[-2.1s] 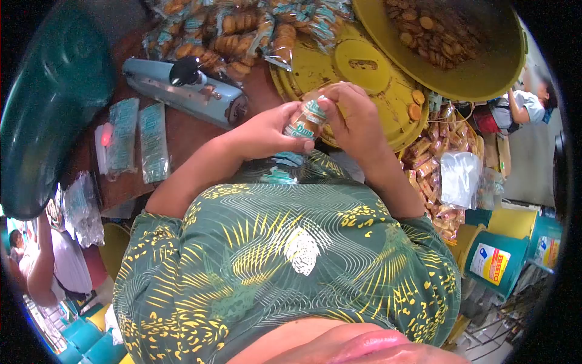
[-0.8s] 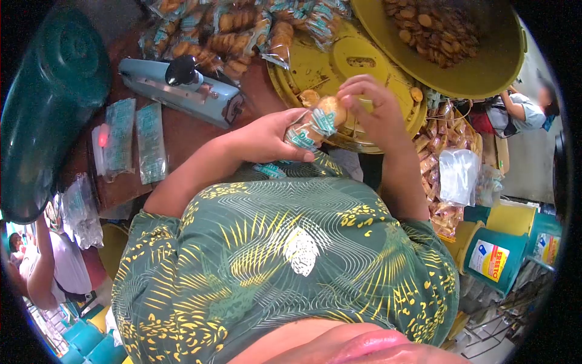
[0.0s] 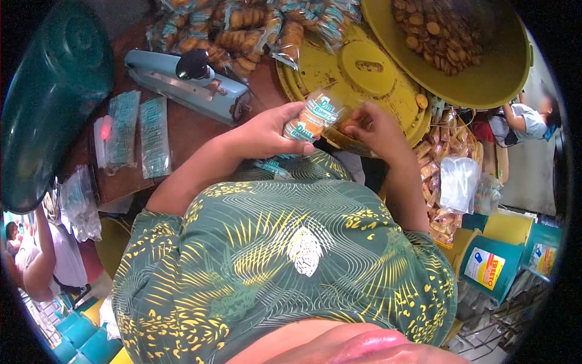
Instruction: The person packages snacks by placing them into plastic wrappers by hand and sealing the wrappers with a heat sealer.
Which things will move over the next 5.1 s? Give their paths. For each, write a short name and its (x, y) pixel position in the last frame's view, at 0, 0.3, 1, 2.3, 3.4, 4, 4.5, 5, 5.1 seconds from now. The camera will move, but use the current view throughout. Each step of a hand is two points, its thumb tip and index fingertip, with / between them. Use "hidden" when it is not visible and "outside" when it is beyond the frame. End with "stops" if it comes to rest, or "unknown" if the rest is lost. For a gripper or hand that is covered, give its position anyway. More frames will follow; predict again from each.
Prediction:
clear teal-printed biscuit wrapper: (309, 125) (313, 132) (310, 128) (292, 112) (192, 110) (190, 115) (227, 118) hidden hidden
left hand: (312, 151)/(317, 111) (316, 158)/(321, 117) (313, 157)/(319, 114) (287, 149)/(293, 103) (176, 120)/(186, 107) (195, 88)/(194, 84) (226, 134)/(215, 103) (185, 98)/(177, 86) (169, 98)/(159, 89)
right hand: (349, 125)/(354, 116) (342, 111)/(340, 104) (420, 90)/(419, 84) (306, 85)/(308, 49) (225, 54)/(210, 44) (223, 59)/(212, 59) (232, 102)/(237, 80) (398, 4)/outside (394, 9)/outside

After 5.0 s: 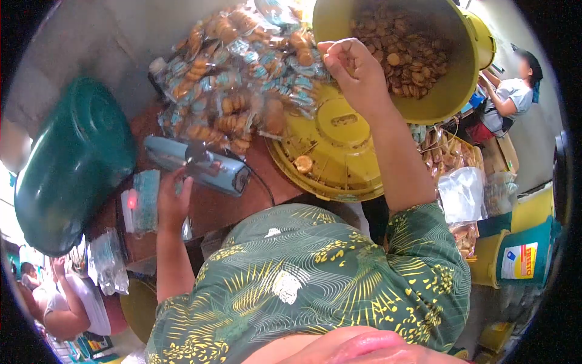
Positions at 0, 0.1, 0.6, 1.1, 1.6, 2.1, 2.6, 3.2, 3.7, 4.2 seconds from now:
clear teal-printed biscuit wrapper: hidden hidden (147, 195) (146, 192) (151, 189) (144, 167) (263, 180) (286, 187) (269, 188) (266, 183)
handful of round biscuits: hidden hidden (400, 81) (353, 115) (335, 144) (335, 144) (335, 144) hidden hidden hidden
left hand: (190, 180)/(183, 170) (179, 180)/(171, 172) (173, 188)/(160, 183) (167, 192)/(153, 182) (144, 177)/(143, 174) (122, 166)/(121, 157) (258, 176)/(262, 167) (289, 192)/(292, 169) (292, 197)/(291, 168) (279, 199)/(282, 175)
right hand: (324, 61)/(326, 51) (331, 62)/(337, 47) (386, 72)/(401, 60) (349, 121)/(353, 101) (364, 149)/(364, 133) (359, 142)/(367, 129) (367, 167)/(368, 157) (308, 180)/(305, 165) (281, 180)/(285, 168) (324, 145)/(328, 129)

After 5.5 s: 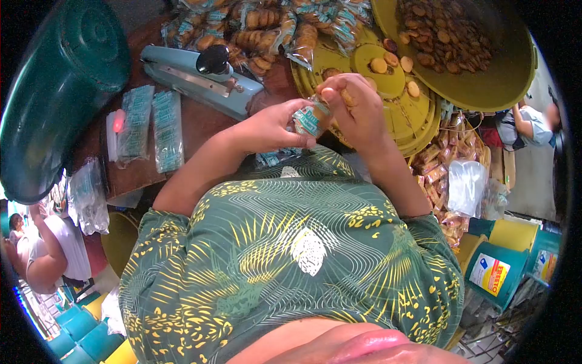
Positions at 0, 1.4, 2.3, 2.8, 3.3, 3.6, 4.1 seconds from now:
clear teal-printed biscuit wrapper: (306, 123) (303, 104) (296, 105) (295, 109) (231, 113) (204, 103) (192, 109)
left hand: (314, 146)/(318, 115) (307, 135)/(311, 101) (303, 134)/(307, 96) (287, 141)/(294, 102) (233, 124)/(233, 100) (203, 112)/(204, 97) (182, 107)/(188, 97)
right hand: (322, 96)/(330, 89) (347, 84)/(349, 72) (320, 79)/(328, 69) (322, 78)/(325, 43) (247, 81)/(243, 40) (238, 39)/(235, 10) (232, 55)/(215, 47)

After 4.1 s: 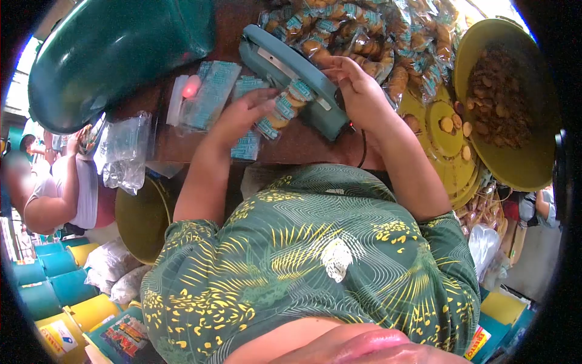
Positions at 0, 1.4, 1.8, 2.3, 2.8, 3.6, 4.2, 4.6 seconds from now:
clear teal-printed biscuit wrapper: (285, 108) (399, 139) (425, 117) (449, 97) stops
clear teal-printed biscuit wrapper: hidden hidden (215, 81) (216, 81) (211, 56) (385, 162) (353, 138) (359, 140)
blue heat sealer: (294, 82) (311, 87) stops
round golden biscuit: (411, 124) (411, 124) (411, 124) (423, 121) (425, 138) (425, 138) (419, 137) hidden
left hand: (273, 103)/(275, 95) (324, 122)/(324, 104) (234, 90)/(225, 86) (225, 86)/(219, 88) (195, 51)/(207, 44) (385, 162)/(389, 146) (348, 135)/(355, 126) (352, 136)/(359, 129)
right hand: (339, 76)/(325, 62) (413, 112)/(419, 110) (438, 103)/(440, 98) (422, 115)/(419, 111) (439, 122)/(444, 121) (398, 163)/(398, 151) (420, 141)/(424, 132) (446, 133)/(447, 127)

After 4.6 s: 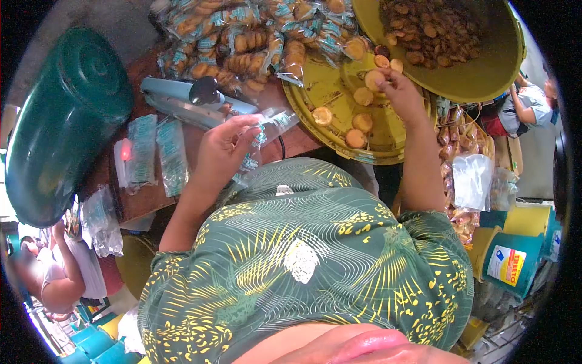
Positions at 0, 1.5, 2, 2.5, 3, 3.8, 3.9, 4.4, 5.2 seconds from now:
clear teal-printed biscuit wrapper: (264, 135) (290, 153) (288, 152) (288, 153) (297, 134) (310, 141) (305, 144) (287, 125) (301, 136)
left hand: (255, 134)/(260, 124) (303, 158)/(308, 132) (302, 144)/(309, 131) (308, 152)/(309, 120) (313, 148)/(316, 116) (313, 161)/(321, 131) (313, 164)/(321, 133) (297, 147)/(302, 117) (317, 150)/(319, 121)
right hand: (377, 80)/(376, 73) (310, 135)/(315, 117) (316, 114)/(318, 101) (309, 129)/(317, 122) (312, 103)/(320, 96) (337, 116)/(338, 105) (320, 124)/(323, 113) (372, 117)/(373, 106) (315, 121)/(321, 109)

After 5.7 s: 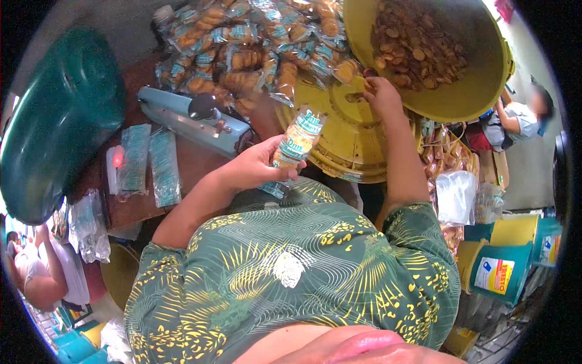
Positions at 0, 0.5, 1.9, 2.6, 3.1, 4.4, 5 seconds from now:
clear teal-printed biscuit wrapper: (296, 146) (298, 162) (246, 147) (195, 144) (195, 145) hidden hidden
round golden biscuit: (385, 88) (385, 88) (385, 88) (385, 88) (385, 88) hidden (407, 69)
left hand: (295, 174)/(300, 145) (302, 182)/(307, 151) (201, 140)/(242, 125) (187, 142)/(193, 132) (191, 131)/(193, 122) outside/(364, 348) (219, 188)/(223, 184)
right hand: (370, 91)/(373, 82) (314, 138)/(314, 130) (263, 112)/(261, 71) (225, 104)/(210, 95) (230, 109)/(218, 104) (373, 79)/(382, 77) (403, 73)/(416, 69)

